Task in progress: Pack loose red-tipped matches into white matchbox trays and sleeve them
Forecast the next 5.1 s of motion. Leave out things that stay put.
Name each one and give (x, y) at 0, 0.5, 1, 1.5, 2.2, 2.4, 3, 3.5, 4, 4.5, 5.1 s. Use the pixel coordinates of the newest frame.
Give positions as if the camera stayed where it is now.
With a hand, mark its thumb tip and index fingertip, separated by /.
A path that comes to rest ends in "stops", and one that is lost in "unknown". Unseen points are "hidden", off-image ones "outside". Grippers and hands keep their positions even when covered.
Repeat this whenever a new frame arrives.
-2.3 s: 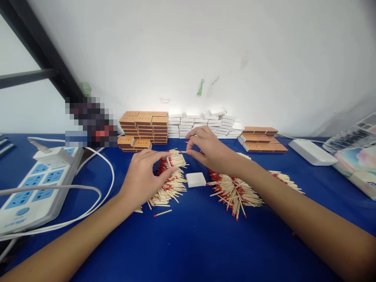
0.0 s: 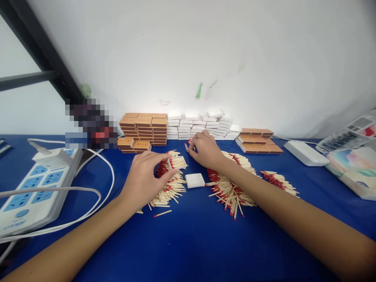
red-tipped match: (187, 147) (185, 147) (186, 153) (180, 153) hidden hidden hidden hidden hidden hidden hidden
red-tipped match: hidden hidden hidden hidden hidden (192, 145) (186, 148) (180, 161) hidden hidden hidden
right hand: (189, 148)/(191, 152) (190, 145)/(192, 150) (189, 152)/(191, 155) (184, 150)/(187, 154) (195, 144)/(199, 148) (192, 146)/(198, 149) (191, 149)/(196, 154) (183, 160)/(186, 163) (183, 157)/(189, 160) (190, 168)/(195, 169) (193, 178)/(194, 177)

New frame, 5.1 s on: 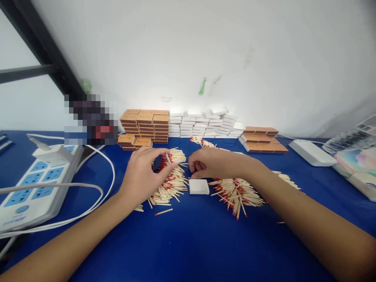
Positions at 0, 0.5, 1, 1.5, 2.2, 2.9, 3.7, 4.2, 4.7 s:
red-tipped match: hidden hidden hidden hidden (195, 143) (185, 149) (182, 156) hidden hidden
right hand: (194, 177)/(196, 175) (193, 162)/(193, 162) (179, 150)/(181, 150) (194, 140)/(193, 142) (201, 144)/(202, 149) (191, 152)/(194, 155) (187, 157)/(187, 160) stops

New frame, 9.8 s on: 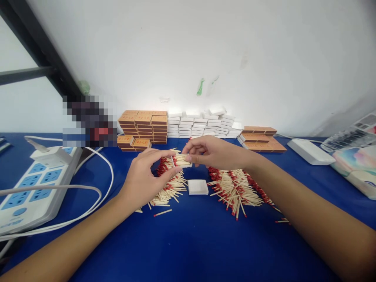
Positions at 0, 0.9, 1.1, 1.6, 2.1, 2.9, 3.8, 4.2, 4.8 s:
white matchbox tray filled with matches: (182, 161) (182, 162) (183, 161) (183, 161) (187, 166) (194, 182) (182, 157) (182, 157) (187, 163)
orange matchbox sleeve: (141, 143) (141, 143) (141, 143) (141, 143) (141, 143) (141, 140) (214, 157) (212, 168) (216, 163)
left hand: (180, 168)/(176, 154) (182, 169)/(178, 156) (181, 169)/(179, 155) (181, 169)/(178, 155) (184, 174)/(181, 159) (191, 190)/(192, 174) (179, 164)/(174, 154) (179, 164)/(174, 153) (183, 171)/(180, 157)
right hand: (184, 160)/(183, 160) (178, 162)/(184, 163) (178, 162)/(184, 164) (179, 158)/(185, 163) (185, 142)/(189, 146) (145, 145)/(145, 143) (217, 164)/(215, 158) (220, 179)/(219, 174) (216, 174)/(223, 173)

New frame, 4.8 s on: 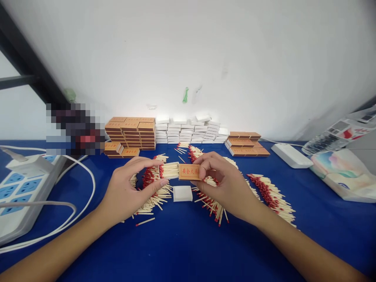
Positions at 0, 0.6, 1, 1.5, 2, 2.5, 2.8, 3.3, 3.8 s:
white matchbox tray filled with matches: (169, 171) (170, 173) (171, 173) (177, 183) (174, 208) (184, 187) (264, 133) hidden hidden
orange matchbox sleeve: (190, 172) (190, 170) (191, 172) (186, 182) (175, 206) (184, 186) (264, 132) (264, 143) (258, 142)
left hand: (165, 178)/(162, 165) (166, 181)/(164, 166) (167, 182)/(168, 166) (172, 192)/(174, 167) (181, 237)/(182, 177) (173, 195)/(174, 173) (168, 188)/(173, 174) (169, 187)/(173, 177) (170, 190)/(175, 181)
right hand: (197, 180)/(203, 180) (195, 183)/(205, 173) (190, 187)/(189, 164) (184, 197)/(178, 173) (177, 225)/(159, 186) (189, 195)/(184, 177) (257, 137)/(257, 129) (264, 146)/(263, 140) (258, 145)/(261, 139)

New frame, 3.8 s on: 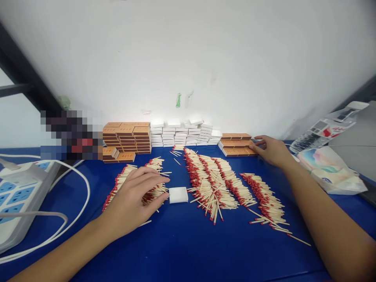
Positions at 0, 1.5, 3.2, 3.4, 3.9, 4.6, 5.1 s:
empty white matchbox tray: (179, 195) (179, 195) (179, 195) (179, 195) (177, 196) (174, 188) (173, 184)
left hand: (166, 192)/(170, 183) (166, 194)/(171, 186) (168, 198)/(172, 185) (170, 203)/(173, 187) (171, 204)/(174, 191) (167, 194)/(168, 183) (163, 190)/(166, 173)
right hand: (250, 146)/(253, 140) (224, 145)/(253, 132) (240, 138)/(259, 133) (242, 140)/(258, 134) (242, 140)/(253, 135) (241, 142)/(249, 138) (214, 154)/(212, 149)

